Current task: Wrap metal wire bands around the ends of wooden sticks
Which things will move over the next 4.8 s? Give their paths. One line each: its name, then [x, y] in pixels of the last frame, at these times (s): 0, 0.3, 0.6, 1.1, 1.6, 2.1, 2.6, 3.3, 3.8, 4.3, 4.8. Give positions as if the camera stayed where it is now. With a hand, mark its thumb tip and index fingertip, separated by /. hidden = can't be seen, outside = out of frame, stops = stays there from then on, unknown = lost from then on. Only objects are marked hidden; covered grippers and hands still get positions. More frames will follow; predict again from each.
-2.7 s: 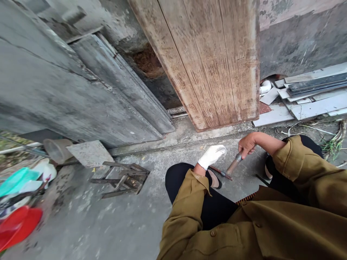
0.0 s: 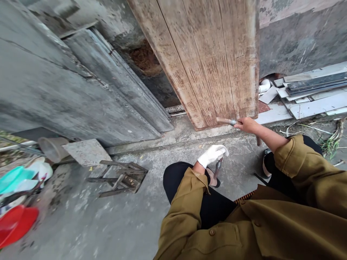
thick pale curved wooden stick with wire band: [237, 123] [235, 146] [234, 127] [233, 139] [227, 132] [237, 120] [238, 114] [236, 121] [226, 134] [231, 125] [228, 122]
thin reddish-brown wooden stick with wire band: hidden [220, 162] [222, 157] [224, 164] [229, 150] [229, 149] [220, 142] [208, 138] [205, 142] [205, 139] [208, 139]
right hand: [233, 128]/[240, 128] [237, 150]/[240, 149] [229, 129]/[236, 131] [232, 144]/[236, 144] [231, 131]/[225, 135] [241, 112]/[232, 121] [242, 106]/[235, 115] [237, 114]/[230, 120] [224, 132]/[221, 136] [232, 123]/[226, 126] [222, 126]/[224, 123]

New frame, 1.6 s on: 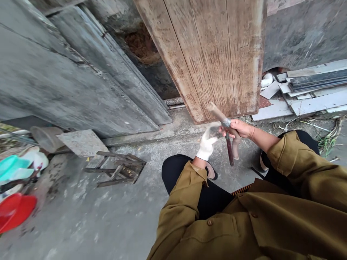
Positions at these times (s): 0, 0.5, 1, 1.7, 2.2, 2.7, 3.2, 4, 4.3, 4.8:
thick pale curved wooden stick with wire band: [228, 126] [238, 114] [240, 108] [237, 115] [226, 129] [232, 119] [229, 115] [222, 123] [222, 122] [226, 120]
thin reddish-brown wooden stick with wire band: [228, 144] [229, 143] [219, 136] [207, 132] [204, 136] [205, 133] [208, 133] [217, 134] [217, 134] [218, 139]
left hand: [218, 137]/[217, 128] [229, 138]/[232, 129] [222, 134]/[223, 130] [201, 125]/[209, 122] [196, 126]/[204, 122] [199, 124]/[204, 122] [202, 124]/[207, 120] [213, 125]/[213, 123] [211, 126]/[211, 123] [212, 128]/[213, 125]
right hand: [231, 125]/[225, 129] [243, 105]/[233, 114] [244, 100]/[236, 108] [238, 107]/[231, 114] [224, 126]/[221, 130] [233, 117]/[227, 120] [223, 120]/[224, 117] [219, 128]/[220, 126] [219, 128]/[220, 125] [220, 126]/[222, 122]

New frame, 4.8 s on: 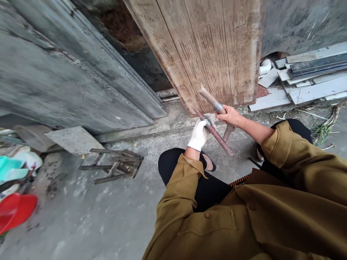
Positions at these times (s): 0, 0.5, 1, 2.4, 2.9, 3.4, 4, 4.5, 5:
thick pale curved wooden stick with wire band: [222, 111] [221, 113] [222, 112] [218, 135] [232, 109] [222, 125] [231, 130] [233, 138] [235, 126]
thin reddish-brown wooden stick with wire band: [214, 131] [210, 130] [210, 129] hidden [207, 138] [218, 139] [233, 139] [226, 139] [231, 138]
right hand: [216, 118]/[218, 114] [216, 120]/[217, 116] [215, 118]/[216, 112] [219, 139]/[217, 135] [225, 112]/[227, 111] [216, 127]/[219, 130] [231, 133]/[234, 130] [237, 142]/[240, 141] [234, 128]/[236, 131]

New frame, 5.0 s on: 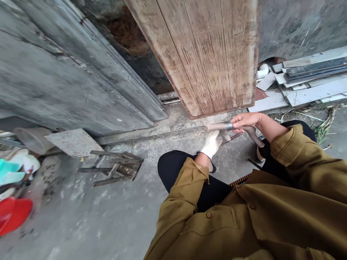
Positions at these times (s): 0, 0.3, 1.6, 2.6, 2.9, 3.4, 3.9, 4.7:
thick pale curved wooden stick with wire band: [234, 126] [233, 119] hidden [235, 110] [240, 142] [240, 128] [227, 122] [221, 119]
thin reddish-brown wooden stick with wire band: [230, 139] [230, 139] [227, 141] [223, 147] [222, 144] [221, 144] [224, 141] [227, 136]
left hand: [221, 127]/[224, 130] [223, 130]/[224, 130] [228, 143]/[228, 145] [229, 142]/[229, 144] [222, 136]/[222, 139] [223, 139]/[224, 141] [229, 144]/[228, 135] [228, 140]/[228, 135]
right hand: [234, 128]/[236, 132] [229, 118]/[229, 122] unknown

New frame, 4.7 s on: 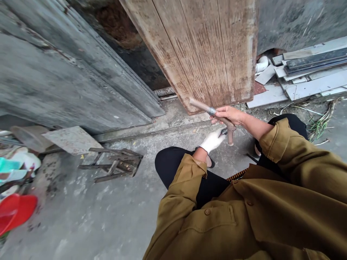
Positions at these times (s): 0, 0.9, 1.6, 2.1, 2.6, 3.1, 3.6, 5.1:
thick pale curved wooden stick with wire band: [217, 115] [248, 99] [226, 109] [229, 117] [224, 112] [228, 101] [228, 104] [222, 122]
thin reddish-brown wooden stick with wire band: [224, 131] [223, 145] [222, 139] [216, 155] [222, 138] [222, 146] [220, 136] [219, 151]
left hand: [226, 136]/[225, 131] [208, 151]/[213, 145] [224, 133]/[226, 135] [220, 131]/[221, 135] [226, 132]/[228, 134] [217, 127]/[222, 126] [223, 128]/[226, 129] [222, 126]/[220, 131]
right hand: [215, 113]/[213, 114] [247, 98]/[240, 102] [223, 113]/[225, 114] [228, 119]/[228, 122] [219, 116]/[222, 118] [225, 100]/[225, 104] [226, 108]/[225, 105] [221, 125]/[220, 125]

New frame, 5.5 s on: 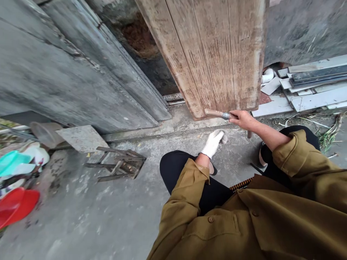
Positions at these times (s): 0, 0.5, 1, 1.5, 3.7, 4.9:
thick pale curved wooden stick with wire band: [232, 117] [236, 128] [234, 114] [243, 102] [237, 140] [232, 138]
thin reddish-brown wooden stick with wire band: [222, 139] [227, 151] [229, 145] [216, 147] [231, 150] hidden
left hand: [225, 133]/[228, 134] [228, 142]/[229, 141] [235, 142]/[234, 139] [215, 131]/[217, 125] [227, 142]/[227, 144] unknown
right hand: [229, 121]/[227, 118] [238, 134]/[229, 133] [236, 114]/[228, 115] [244, 99]/[239, 101] [237, 145]/[241, 141] [232, 138]/[234, 143]

